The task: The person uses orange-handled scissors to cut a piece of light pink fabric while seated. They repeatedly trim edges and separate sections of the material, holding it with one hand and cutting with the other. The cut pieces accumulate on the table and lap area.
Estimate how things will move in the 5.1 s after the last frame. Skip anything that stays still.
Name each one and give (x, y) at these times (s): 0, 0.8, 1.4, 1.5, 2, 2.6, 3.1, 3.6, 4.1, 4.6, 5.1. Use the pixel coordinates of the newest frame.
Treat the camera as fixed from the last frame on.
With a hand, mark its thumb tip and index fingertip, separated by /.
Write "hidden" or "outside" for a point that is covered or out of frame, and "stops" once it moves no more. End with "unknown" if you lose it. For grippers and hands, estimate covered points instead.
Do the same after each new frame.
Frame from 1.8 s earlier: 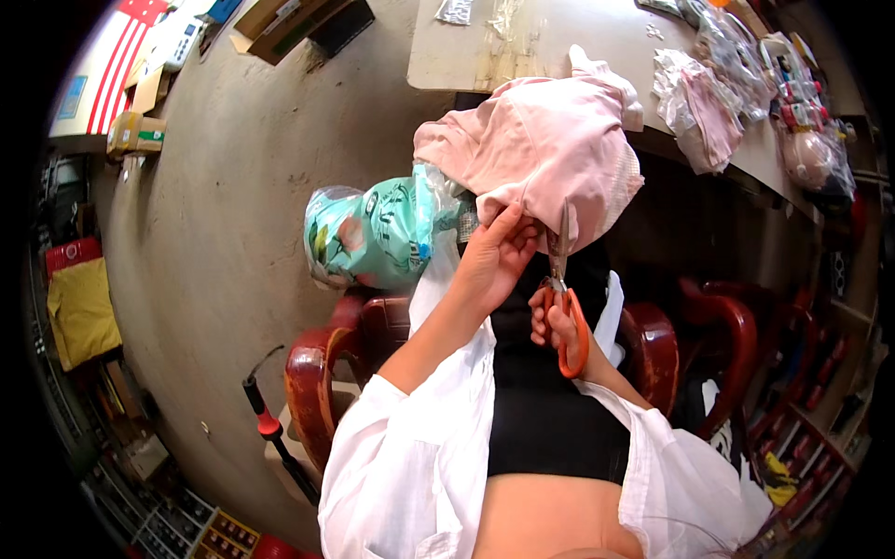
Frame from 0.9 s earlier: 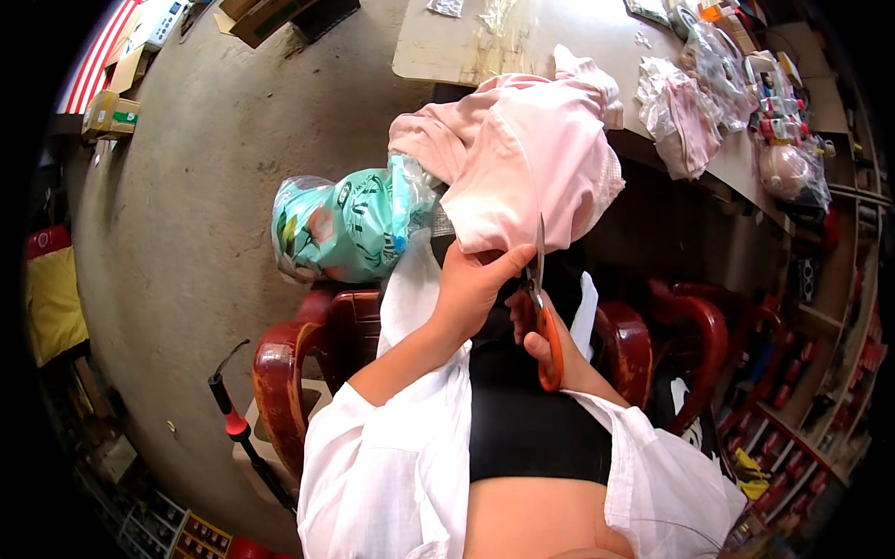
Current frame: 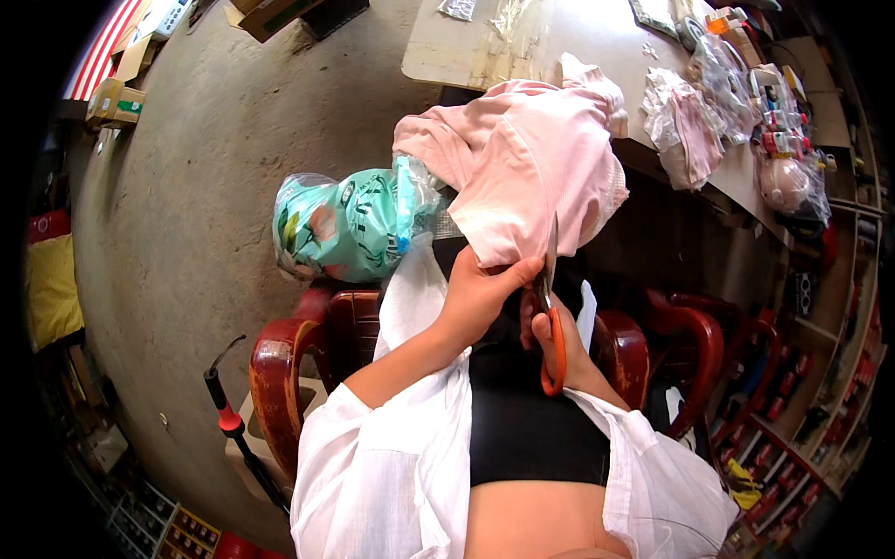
orange-handled scissors: (545, 298) (550, 291) (545, 281) (543, 281) (508, 281) (509, 268) (505, 245) (518, 260) (517, 263) (507, 248) (504, 254)
left hand: (536, 262)/(532, 249) (535, 258)/(532, 252) (503, 215)/(515, 211) (504, 196)/(508, 190) (440, 188)/(436, 170) (436, 192)/(434, 175) (479, 207)/(454, 185) (501, 235)/(483, 220) (501, 244)/(486, 220) (476, 172)/(477, 182) (478, 197)/(476, 192)
right hand: (538, 321)/(521, 302) (544, 305)/(524, 300) (539, 293)/(534, 319) (534, 293)/(529, 316) (501, 306)/(482, 294) (501, 301)/(474, 275) (489, 260)/(485, 277) (526, 282)/(480, 281) (518, 275)/(498, 305) (513, 260)/(490, 286) (501, 268)/(487, 292)

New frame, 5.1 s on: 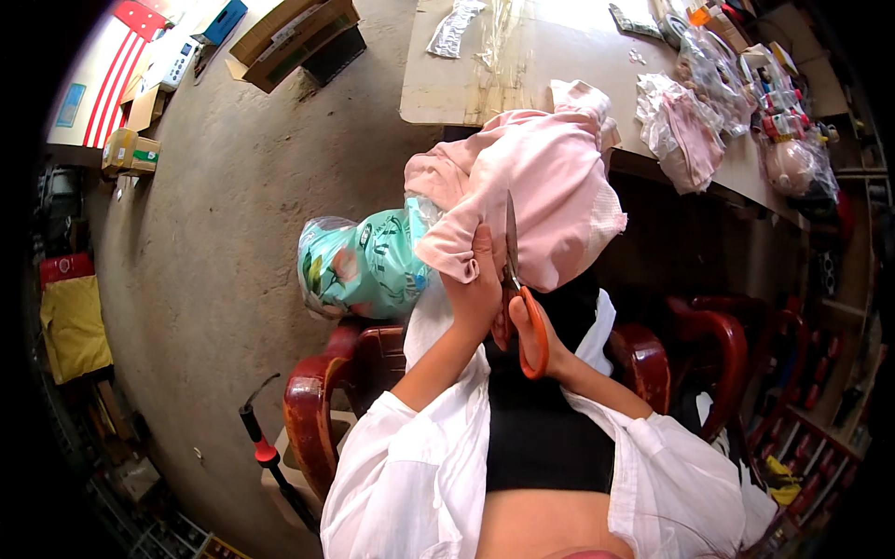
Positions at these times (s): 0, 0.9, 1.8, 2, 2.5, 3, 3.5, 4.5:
orange-handled scissors: (513, 282) (514, 264) (511, 251) (513, 255) (493, 231) (489, 233) (479, 222) (555, 205)
left hand: (482, 231)/(482, 226) (481, 254)/(478, 244) (459, 217)/(473, 204) (462, 173)/(469, 167) (428, 189)/(433, 173) (416, 197)/(415, 185) (412, 210)/(409, 202) (445, 226)/(443, 198)
right hand: (510, 297)/(501, 319) (518, 274)/(508, 307) (510, 260)/(512, 295) (512, 265)/(512, 294) (496, 242)/(492, 268) (492, 236)/(495, 274) (479, 229)/(486, 267) (490, 238)/(502, 224)

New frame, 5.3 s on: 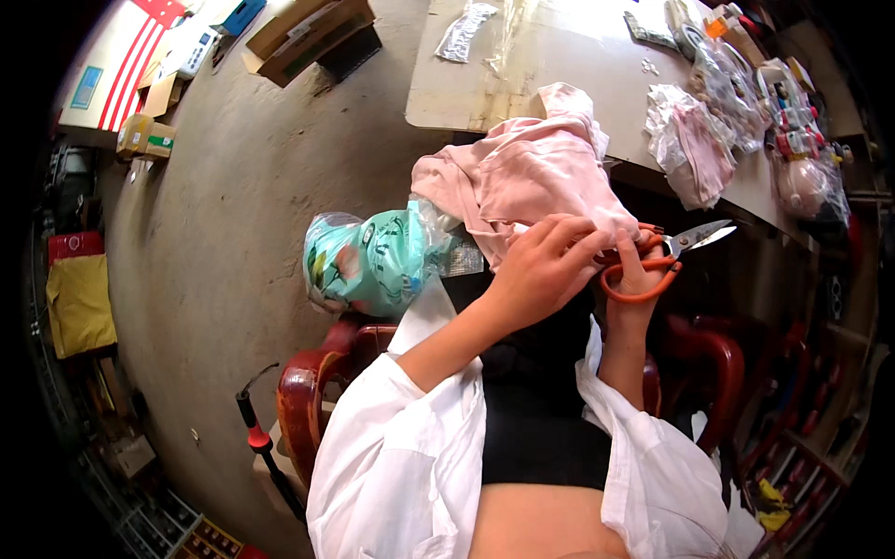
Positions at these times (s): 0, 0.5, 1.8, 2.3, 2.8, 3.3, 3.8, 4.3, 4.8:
orange-handled scissors: (670, 249) (625, 311) (615, 322) (615, 311) (604, 322) (603, 310) (598, 298) (610, 294) (611, 281)
light pink garment: (531, 179) (541, 177) (549, 172) (549, 176) (542, 187) (552, 188) (542, 186) stops
left hand: (584, 259)/(597, 231) (585, 243)/(589, 226) (588, 243)/(595, 231) (584, 259)/(595, 249) (596, 273)/(602, 275) (588, 261)/(585, 274) (589, 256)/(586, 270) (591, 267)/(587, 282) (583, 271)/(587, 282)
right hand: (620, 232)/(632, 234) (655, 323)/(600, 340) (662, 334)/(584, 360) (653, 312)/(592, 347) (632, 326)/(579, 359) (637, 319)/(569, 343) (619, 309)/(576, 331) (670, 314)/(581, 318) (660, 293)/(591, 311)

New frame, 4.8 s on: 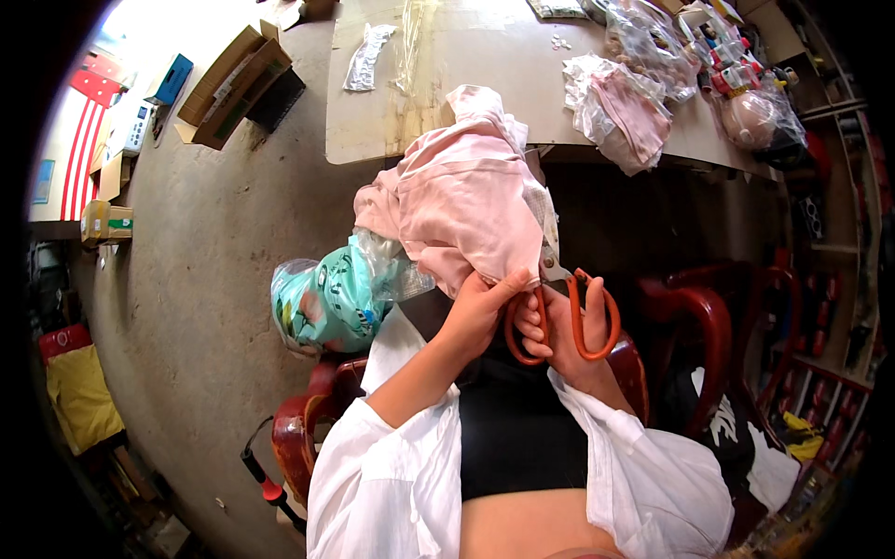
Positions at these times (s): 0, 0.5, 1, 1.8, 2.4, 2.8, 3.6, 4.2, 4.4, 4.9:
orange-handled scissors: (552, 271) (557, 248) (563, 259) (551, 249) (553, 262) (565, 248) (568, 229) (591, 211) (577, 185) (406, 190)
light pink garment: (461, 193) (455, 193) (463, 191) (455, 192) (459, 194) (465, 197) (461, 201) (459, 208) (452, 211) (440, 194)
left hand: (522, 268)/(530, 277) (515, 290)/(533, 288) (520, 293)/(535, 290) (503, 301)/(518, 298) (504, 292)/(513, 289) (513, 301)/(527, 301) (502, 311)/(507, 316) (500, 338)/(508, 326) (499, 346)/(502, 350) (502, 351)/(508, 351)
right hand: (607, 272)/(539, 305) (608, 243)/(549, 282) (610, 254)/(546, 290) (607, 245)/(534, 284) (609, 260)/(535, 297) (617, 249)/(536, 273) (603, 224)/(534, 251) (596, 209)/(568, 233) (528, 209)/(538, 210) (420, 206)/(438, 186)

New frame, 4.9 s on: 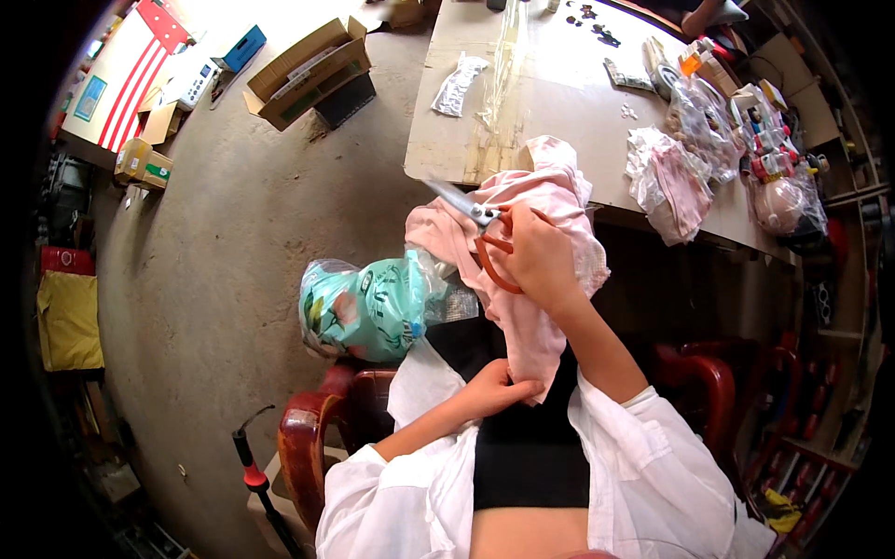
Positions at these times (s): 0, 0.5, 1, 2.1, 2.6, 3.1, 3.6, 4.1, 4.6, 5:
orange-handled scissors: (485, 219) (675, 238) (624, 316) (606, 330) (598, 304) (598, 294) (596, 297) (608, 274) (659, 273) (630, 343)
light pink garment: (515, 231) (518, 239) (517, 230) (517, 226) (518, 218) (513, 221) (512, 223) (514, 226) (522, 227) (521, 250)
small pink fabric piece: hidden hidden hidden hidden hidden hidden hidden (561, 267) (579, 257) (612, 139)
left hand: (539, 385)/(542, 386) (454, 275)/(449, 262) (557, 286)/(566, 259) (570, 263)/(570, 253) (568, 268)/(568, 265) (570, 269)/(568, 269) (580, 265)/(580, 258) (580, 275)/(574, 274) (565, 243)/(555, 247) (568, 75)/(586, 67)
right hand: (495, 237)/(514, 223) (613, 239)/(636, 244) (632, 326)/(599, 330) (643, 350)/(574, 363) (632, 312)/(570, 338) (624, 288)/(585, 325) (618, 296)/(582, 329) (630, 270)/(594, 303) (672, 274)/(644, 295) (639, 339)/(612, 358)

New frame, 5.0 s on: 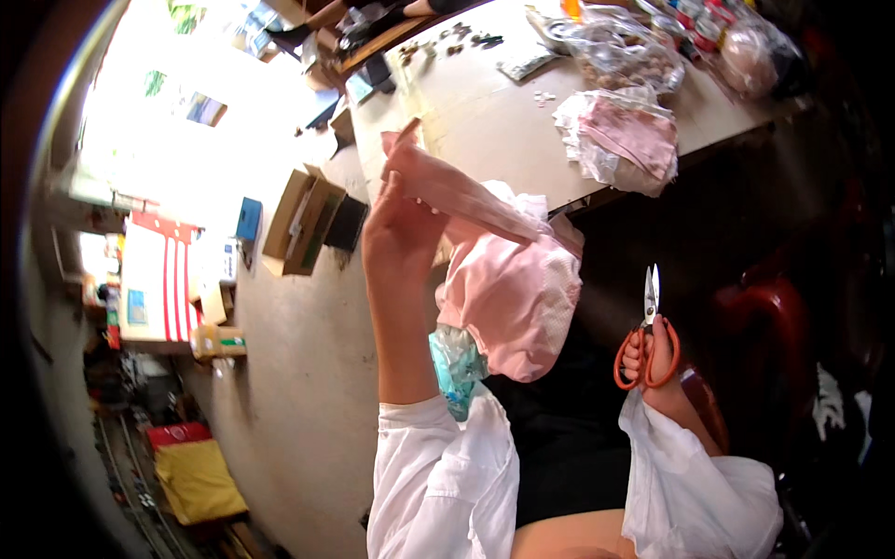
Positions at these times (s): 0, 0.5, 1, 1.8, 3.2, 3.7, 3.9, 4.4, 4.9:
orange-handled scissors: (649, 321) (643, 319) (644, 328) (628, 322) hidden outside outside outside (460, 42)
light pink garment: (510, 293) (510, 293) (510, 293) (515, 289) (542, 172) (325, 223) (292, 207) (433, 176) (428, 177)
small pink fabric piece: (454, 193) (584, 81) (604, 125) (608, 129) (608, 129) (608, 129) (608, 129) (608, 129) hidden
left hand: (375, 187)/(396, 155) (586, 97)/(588, 84) (636, 187)/(628, 159) (469, 289)/(458, 283) (477, 334)/(470, 323) (252, 306)/(255, 301) (216, 298)/(212, 292) (428, 265)/(427, 242) (383, 272)/(376, 276)
right hand: (657, 312)/(637, 346) (650, 317)/(631, 347) (649, 321)/(636, 349) (605, 340)/(612, 344) (659, 15)/outside outside outside outside (446, 56)/(454, 57)

